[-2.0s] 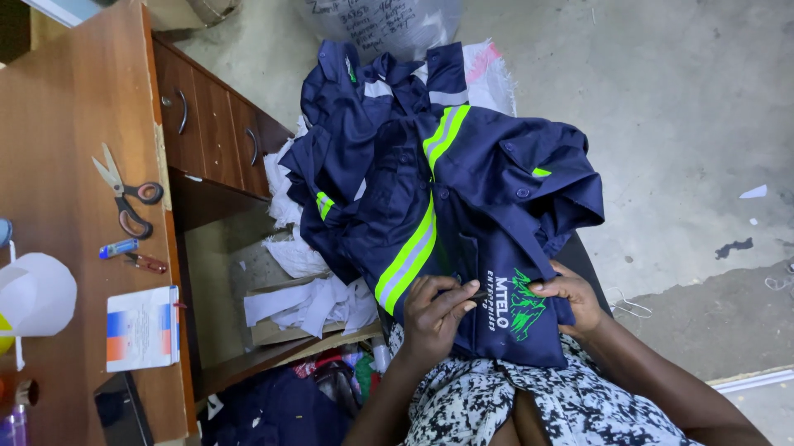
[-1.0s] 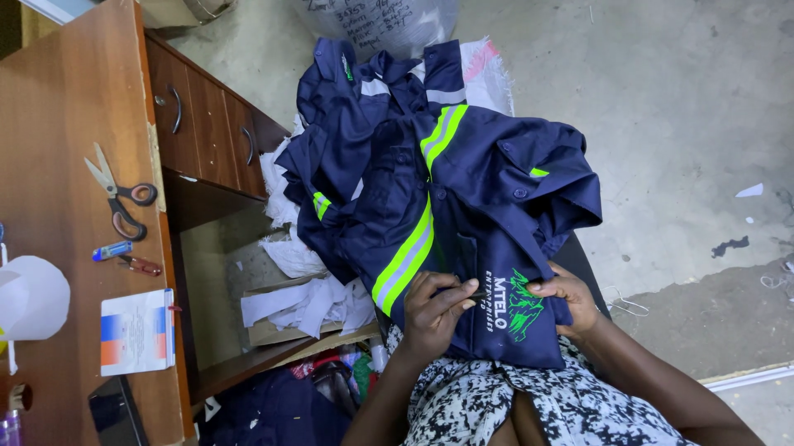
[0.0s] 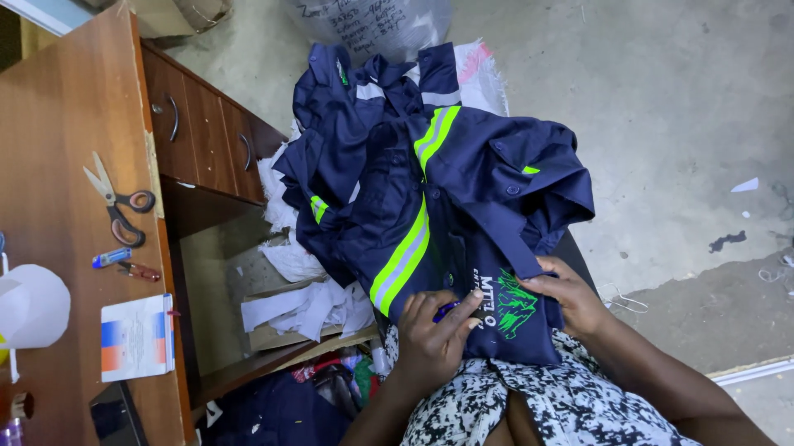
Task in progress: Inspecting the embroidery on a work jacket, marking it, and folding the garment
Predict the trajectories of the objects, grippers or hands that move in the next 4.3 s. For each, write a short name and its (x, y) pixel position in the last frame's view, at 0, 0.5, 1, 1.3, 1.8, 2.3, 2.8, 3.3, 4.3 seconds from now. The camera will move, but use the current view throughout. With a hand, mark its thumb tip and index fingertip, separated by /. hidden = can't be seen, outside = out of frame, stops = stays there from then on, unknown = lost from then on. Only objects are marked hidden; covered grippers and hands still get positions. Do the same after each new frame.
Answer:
purple-handled thread snips: (449, 308) (449, 304) (450, 301) (451, 305) (451, 304) (448, 299) (448, 299) (454, 306) (467, 321)
left hand: (472, 317)/(477, 292) (468, 312)/(477, 290) (469, 313)/(478, 289) (469, 299)/(479, 291) (462, 301)/(478, 292) (471, 308)/(473, 285) (472, 308)/(474, 282) (471, 298)/(473, 279) (480, 321)/(470, 277)
right hand: (528, 283)/(525, 266) (526, 280)/(521, 264) (527, 301)/(522, 278) (529, 282)/(523, 269) (524, 280)/(520, 266) (523, 282)/(521, 267) (526, 281)/(523, 266) (527, 280)/(523, 264) (515, 245)/(509, 243)

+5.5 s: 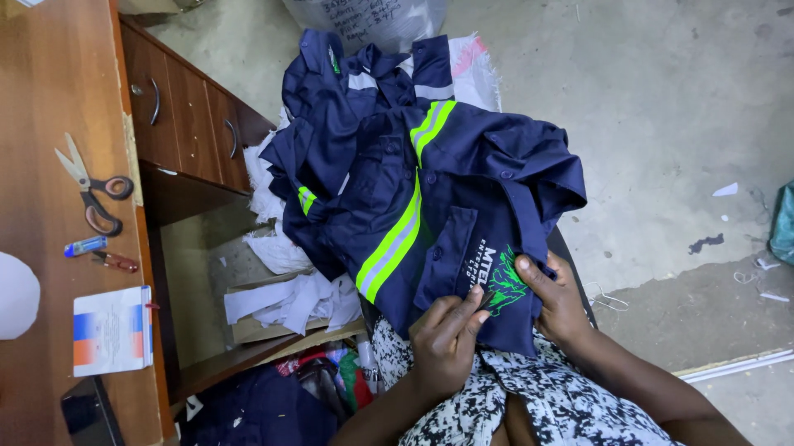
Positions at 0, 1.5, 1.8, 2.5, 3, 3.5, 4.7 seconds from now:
left hand: (484, 313)/(476, 286) (483, 320)/(479, 290) (483, 317)/(480, 292) (480, 314)/(476, 291) (481, 310)/(481, 292) (483, 312)/(484, 293) (425, 226)/(402, 189)
right hand: (519, 258)/(510, 260) (524, 264)/(513, 260) (524, 268)/(519, 261) (521, 269)/(519, 273) (526, 269)/(521, 268) (523, 272)/(520, 268) (543, 245)/(517, 252)

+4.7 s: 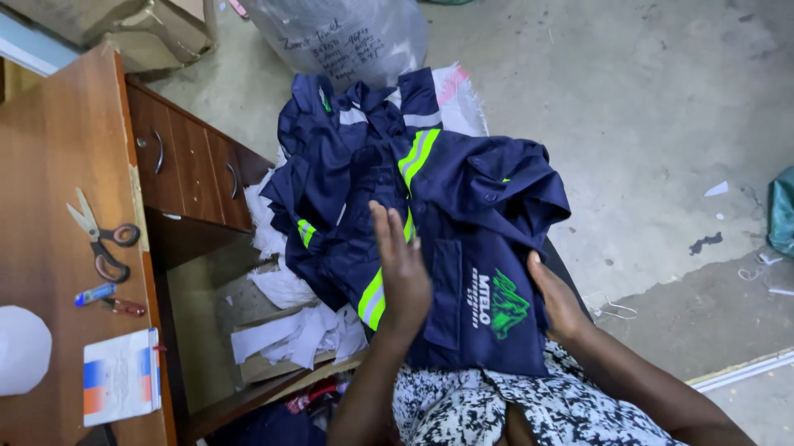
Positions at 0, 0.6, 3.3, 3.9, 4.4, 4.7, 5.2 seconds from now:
navy work jacket with neon stripes: (444, 242) (442, 245) (424, 229) (420, 234) (437, 237) (436, 242) (433, 245)
blue lighter: (94, 295) (94, 295) (94, 295) (87, 273) (339, 316) (442, 318) (436, 331)
left hand: (413, 243)/(389, 209) (485, 339)/(516, 329) (101, 320)/(115, 318) (48, 264)/(34, 263) (346, 306)/(342, 307) (445, 328)/(461, 316) (428, 309)/(453, 346)
right hand: (528, 255)/(505, 262) (525, 293)/(516, 302) (518, 308)/(507, 287) (478, 300)/(491, 300) (490, 297)/(493, 289) (500, 301)/(517, 303) (492, 304)/(504, 307)

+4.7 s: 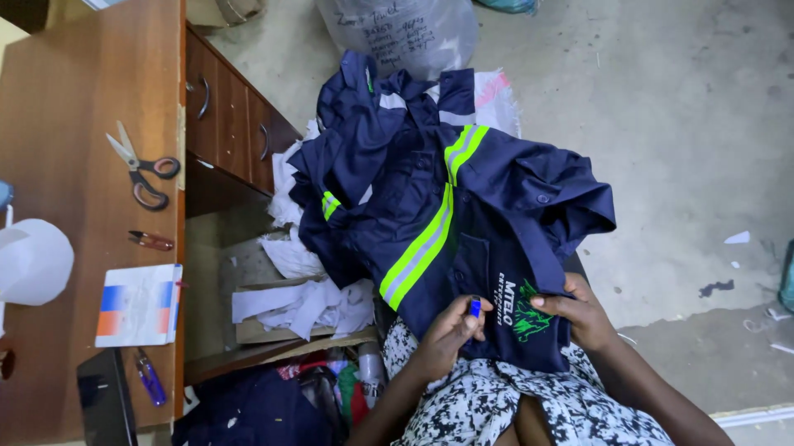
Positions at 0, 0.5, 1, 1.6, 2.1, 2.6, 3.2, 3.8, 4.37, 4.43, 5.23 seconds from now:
blue lighter: (474, 308) (464, 320) (469, 314) (462, 325) (468, 328) (467, 315) (469, 300) (473, 304) (516, 288) (550, 326) (108, 326)
left hand: (476, 318)/(490, 311) (459, 298)/(478, 339) (463, 319)/(482, 323) (459, 305)/(470, 341) (464, 307)/(468, 337) (464, 291)/(468, 328) (466, 276)/(472, 313) (472, 277)/(474, 315) (502, 291)/(513, 284) (562, 343)/(565, 326) (120, 334)/(101, 331)
right hand: (532, 302)/(548, 306) (524, 303)/(534, 308) (532, 297)/(546, 303) (516, 304)/(534, 308) (509, 303)/(536, 307) (519, 314)/(534, 314) (525, 319)/(534, 322) (532, 315)/(534, 313) (514, 331)/(506, 274) (513, 318)/(513, 271) (533, 292)/(532, 291)

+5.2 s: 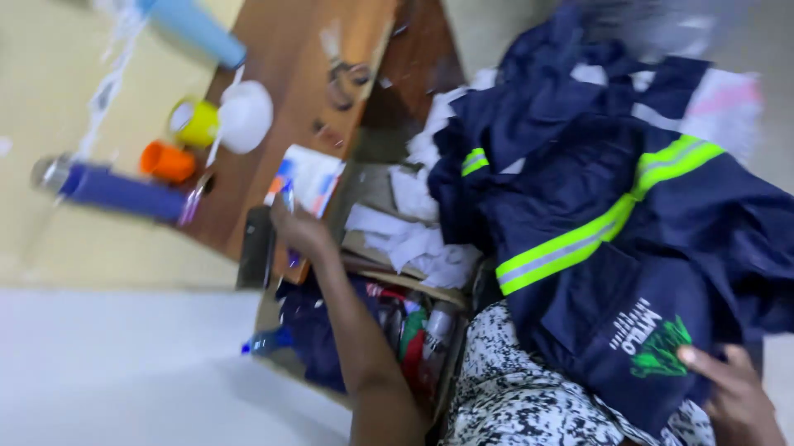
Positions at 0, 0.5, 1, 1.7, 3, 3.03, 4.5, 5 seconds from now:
navy work jacket with neon stripes: (639, 254) (632, 266) (644, 256) (645, 245) (662, 239) (665, 235) (653, 238) (659, 231)
white embroidery backing sheet: hidden hidden hidden (663, 296) (625, 269) (629, 270) (677, 301) (675, 303)
left hand: (291, 198)/(280, 190) (452, 245)/(480, 262) (582, 284)/(583, 273) (634, 387)/(632, 343) (620, 246)/(620, 232) (624, 249)/(623, 235) (615, 275)/(610, 272) (653, 288)/(643, 293)
right hand: (681, 350)/(679, 347) (687, 322)/(660, 313) (564, 353)/(588, 303) (693, 332)/(685, 325) (602, 370)/(594, 327) (633, 355)/(618, 323) (696, 344)/(699, 318) (644, 300)/(693, 303)

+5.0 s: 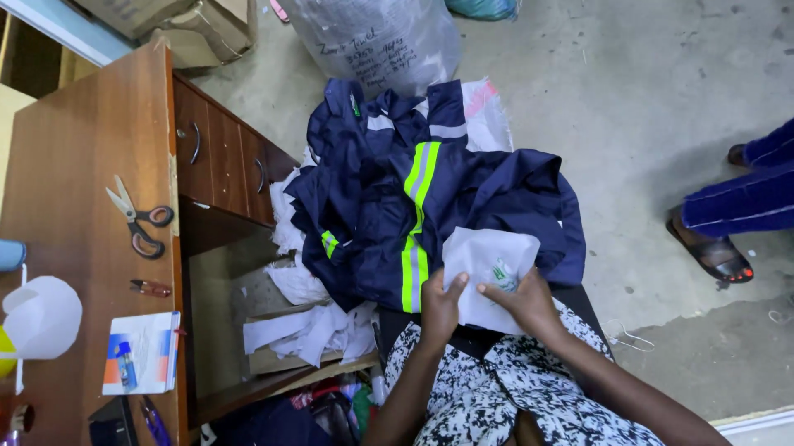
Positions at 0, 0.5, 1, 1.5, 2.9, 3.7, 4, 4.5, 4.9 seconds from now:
navy work jacket with neon stripes: (449, 229) (446, 231) (448, 229) (448, 226) (432, 238) (445, 220) (443, 228) (426, 224) (435, 227)
scissors with black and orange handles: (138, 218) (138, 218) (138, 218) (138, 218) (138, 218) (122, 214) (125, 211) (133, 217) (133, 217)
white embroidery backing sheet: (489, 275) (491, 284) (509, 276) (528, 282) (528, 265) (527, 258) (522, 267) (506, 266) (515, 268)
left hand: (469, 273)/(467, 280) (487, 301)/(474, 304) (495, 270)/(492, 258) (519, 291)/(512, 266) (316, 334)/(312, 339) (134, 215)/(127, 225) (160, 213)/(153, 223) (476, 316)/(475, 301) (484, 306)/(486, 303)
right hand: (468, 286)/(503, 267) (483, 288)/(496, 276) (521, 282)/(529, 286) (529, 297)/(536, 301) (495, 313)/(488, 298) (500, 302)/(512, 302) (508, 309)/(519, 310) (493, 319)/(488, 311) (509, 280)/(513, 302)

